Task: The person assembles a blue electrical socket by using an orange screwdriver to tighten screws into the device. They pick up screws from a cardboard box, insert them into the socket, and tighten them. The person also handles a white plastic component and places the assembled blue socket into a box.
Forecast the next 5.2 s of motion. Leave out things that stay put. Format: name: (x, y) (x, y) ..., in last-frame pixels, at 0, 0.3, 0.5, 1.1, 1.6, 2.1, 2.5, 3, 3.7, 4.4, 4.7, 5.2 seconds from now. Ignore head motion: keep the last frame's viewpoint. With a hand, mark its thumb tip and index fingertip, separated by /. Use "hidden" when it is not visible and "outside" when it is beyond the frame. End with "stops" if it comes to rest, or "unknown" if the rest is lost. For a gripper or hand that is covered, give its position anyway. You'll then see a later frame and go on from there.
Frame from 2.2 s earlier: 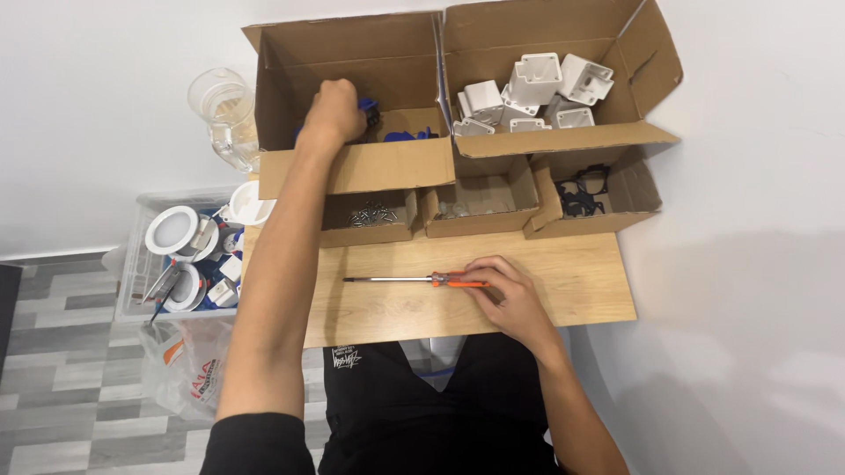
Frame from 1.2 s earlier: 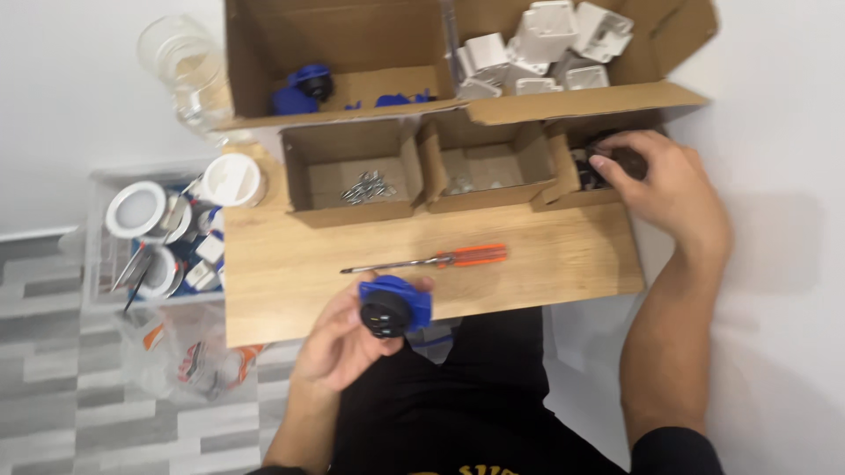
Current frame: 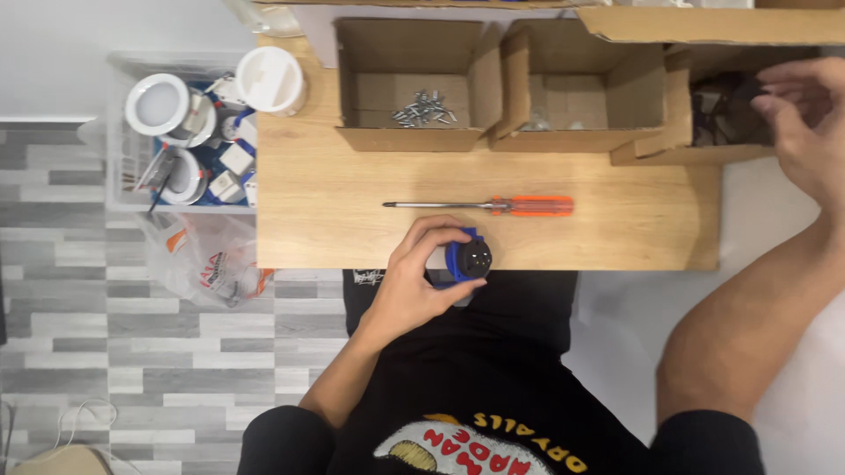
blue and black electrical socket: (462, 257) (477, 254) (479, 250) (480, 237) (480, 237) (485, 238) (486, 240) (485, 239) (484, 241) (483, 251) stops
black rubber gasket: (747, 108) (735, 141) (627, 194) (476, 283) (486, 252) (484, 238) (485, 240) (485, 239) (484, 241) (483, 251) stops
left hand: (483, 281)/(467, 240) (493, 277)/(476, 243) (495, 272)/(475, 237) (464, 282)/(470, 286) (476, 255)/(481, 257) (473, 251)/(480, 248) (473, 255)/(477, 249) (472, 257)/(476, 250) (472, 261)/(476, 252) (459, 268)/(470, 272) (461, 269)/(468, 275) (480, 272)/(472, 235)
right hand: (762, 93)/(763, 78) (781, 128)/(799, 115) (662, 183)/(684, 176) (492, 267)/(493, 255) (501, 270)/(500, 258) (502, 250)/(497, 243) (501, 247)/(496, 241) (502, 250)/(495, 244) (498, 252)/(493, 247) (500, 270)/(490, 270) (505, 270)/(490, 271) (519, 250)/(512, 237)

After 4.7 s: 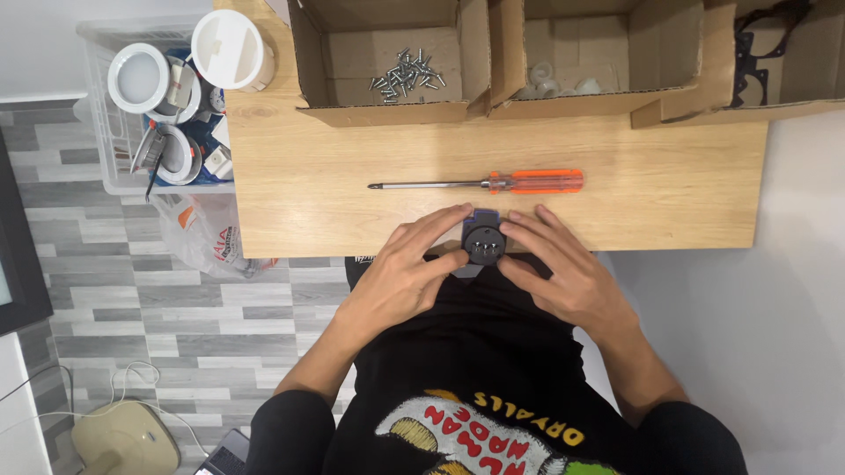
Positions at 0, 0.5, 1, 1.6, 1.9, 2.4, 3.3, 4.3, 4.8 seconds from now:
blue and black electrical socket: (483, 240) (485, 239) (482, 246) (483, 254) (481, 230) (449, 212) (421, 197) (420, 219) (474, 250)
black rubber gasket: (483, 239) (484, 240) (482, 248) (484, 256) (479, 234) (452, 217) (425, 201) hidden hidden
white plastic socket housing: hidden hidden hidden hidden outside outside outside (476, 235) (492, 234)
left hand: (458, 259)/(466, 264) (478, 262)/(468, 224) (479, 268)/(471, 235) (474, 250)/(472, 224) (489, 272)/(479, 186) (470, 237)/(452, 169) (449, 224)/(415, 155) (426, 249)/(400, 167) (487, 281)/(487, 225)
right hand: (506, 258)/(489, 260) (522, 236)/(513, 222) (500, 231)/(498, 227) (503, 239)/(513, 223) (500, 224)/(507, 202) outside outside (471, 263)/(485, 202) (473, 260)/(496, 197)

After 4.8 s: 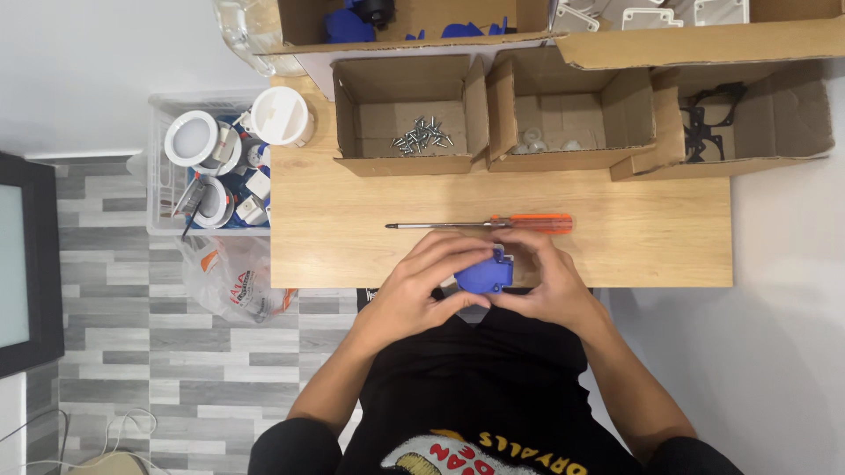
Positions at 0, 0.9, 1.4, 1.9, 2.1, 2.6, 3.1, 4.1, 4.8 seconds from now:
blue and black electrical socket: (483, 273) (488, 271) (486, 269) (486, 269) (485, 269) (486, 269) (488, 268) (476, 268) (478, 290)
white plastic socket housing: (499, 268) (484, 281) (480, 277) (477, 276) (476, 276) (476, 276) (479, 271) (474, 270) (487, 270)
small white plastic cap: hidden hidden hidden hidden hidden hidden (549, 120) (519, 266) (512, 278)
left hand: (495, 302)/(494, 252) (499, 297)/(502, 252) (500, 289)/(497, 257) (498, 289)/(496, 256) (497, 290)/(496, 256) (497, 290)/(498, 256) (503, 293)/(498, 256) (490, 295)/(485, 248) (491, 303)/(492, 278)
right hand: (482, 291)/(502, 234) (484, 293)/(500, 237) (489, 302)/(497, 232) (533, 140)/(517, 120) (542, 136)/(541, 117) (556, 125)/(541, 118) (561, 131)/(545, 127) (518, 275)/(521, 261) (507, 285)/(510, 269)

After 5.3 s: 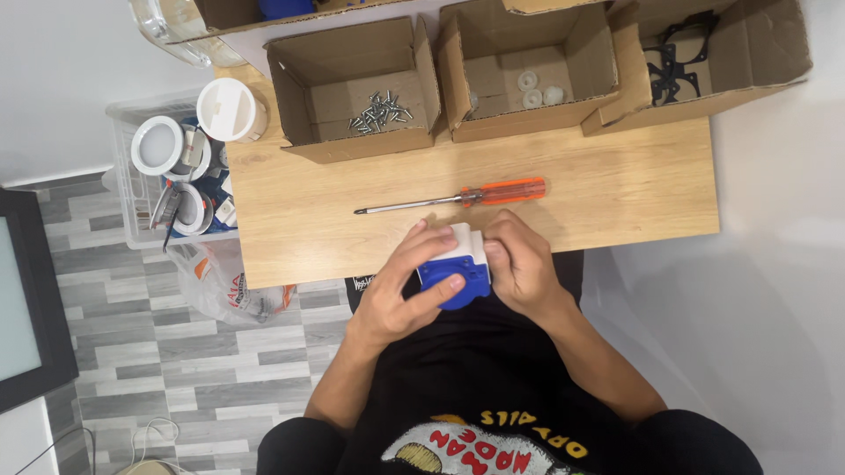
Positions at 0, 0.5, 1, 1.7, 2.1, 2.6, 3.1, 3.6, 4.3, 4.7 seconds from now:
blue and black electrical socket: (454, 281) (443, 286) (455, 316) (447, 260) (456, 235) (446, 221) stops
white plastic socket housing: (459, 247) (456, 263) (452, 273) (446, 258) (455, 236) (447, 224) stops
orange-handled screwdriver: (453, 199) (453, 199) (453, 199) (460, 198) (551, 147) (460, 93) (461, 94) (551, 142) (565, 220) (576, 213)
small silver screw: hidden hidden hidden hidden hidden hidden (366, 83) (384, 103) (395, 191) (398, 199)
left hand: (458, 281)/(470, 277) (463, 308)/(454, 276) (458, 332)/(476, 334) (456, 282)/(455, 247) (467, 255)/(454, 211) (451, 231)/(441, 195) (451, 237)/(441, 200) (402, 204)/(371, 169) (404, 189)/(403, 175) (397, 206)/(395, 195)
right hand: (487, 241)/(481, 246) (487, 296)/(489, 264) (488, 250)/(493, 297) (495, 210)/(493, 190) (633, 150)/(670, 108) (498, 113)/(520, 89) (502, 113)/(525, 94) (647, 175)/(714, 150) (661, 253)/(724, 229) (687, 241)/(740, 213)

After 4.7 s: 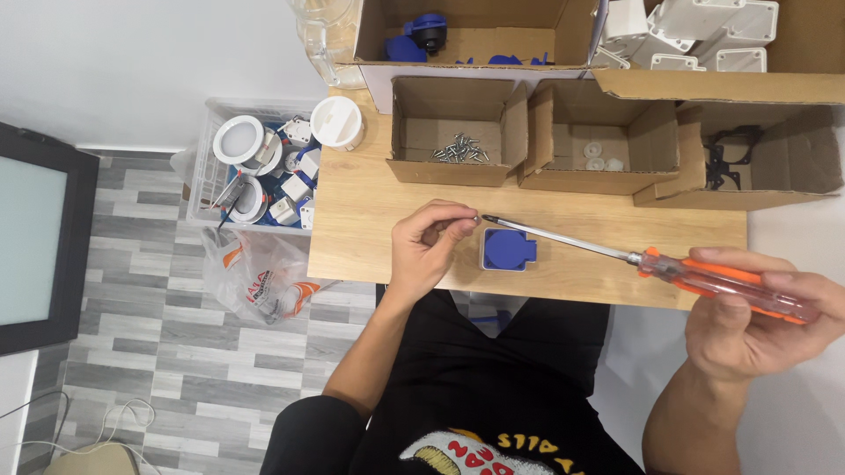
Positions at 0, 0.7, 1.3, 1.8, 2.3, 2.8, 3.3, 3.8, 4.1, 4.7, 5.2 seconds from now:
orange-handled screwdriver: (634, 259) (628, 261) (622, 250) (641, 218) (588, 198) (580, 190) (586, 196) (588, 208) (588, 194) (587, 213) (603, 199)
small silver screw: (475, 218) (477, 221) (482, 225) (540, 236) (540, 226) (537, 225) (540, 224) (543, 224) (540, 227) (543, 227) (548, 227)
left hand: (474, 224)/(474, 214) (474, 228)/(473, 219) (477, 230)/(479, 227) (535, 267)/(531, 222) (540, 275)/(534, 225) (539, 274)/(532, 227) (537, 273)/(532, 226) (539, 273)/(533, 228) (538, 275)/(531, 228) (538, 277)/(536, 229) (547, 274)/(542, 227)
right hand: (734, 297)/(782, 282) (716, 296)/(763, 285) (700, 280)/(753, 255) (696, 219)/(742, 151) (598, 197)/(636, 133) (565, 200)/(628, 118) (526, 210)/(599, 136) (611, 210)/(594, 150) (554, 171)/(587, 140) (628, 223)/(593, 160) (541, 188)/(608, 130)

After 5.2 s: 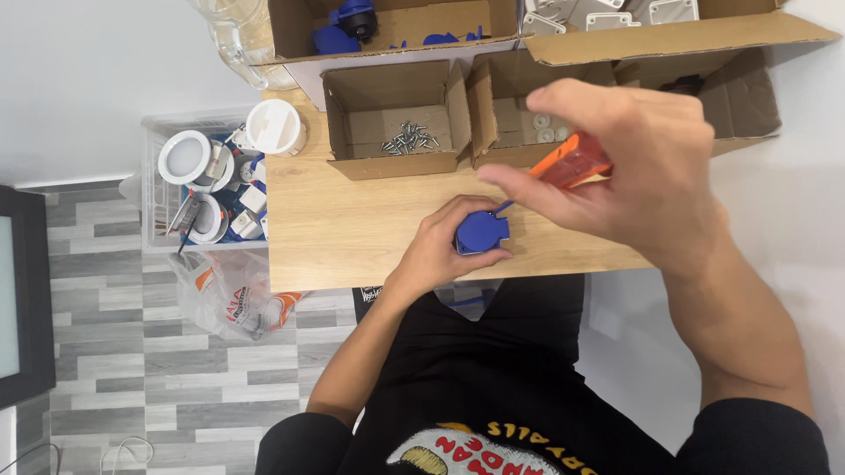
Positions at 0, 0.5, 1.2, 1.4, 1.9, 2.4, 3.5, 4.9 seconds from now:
orange-handled screwdriver: (544, 177) (540, 195) (529, 171) (530, 180) (537, 176) (540, 185) (523, 197) (532, 198)
right hand: (482, 173)/(538, 105) (591, 199)/(522, 159) (494, 188)/(515, 118) (562, 179)/(521, 114) (501, 181)/(531, 116) (578, 188)/(542, 115) (544, 201)/(508, 152) (536, 222)/(536, 169)

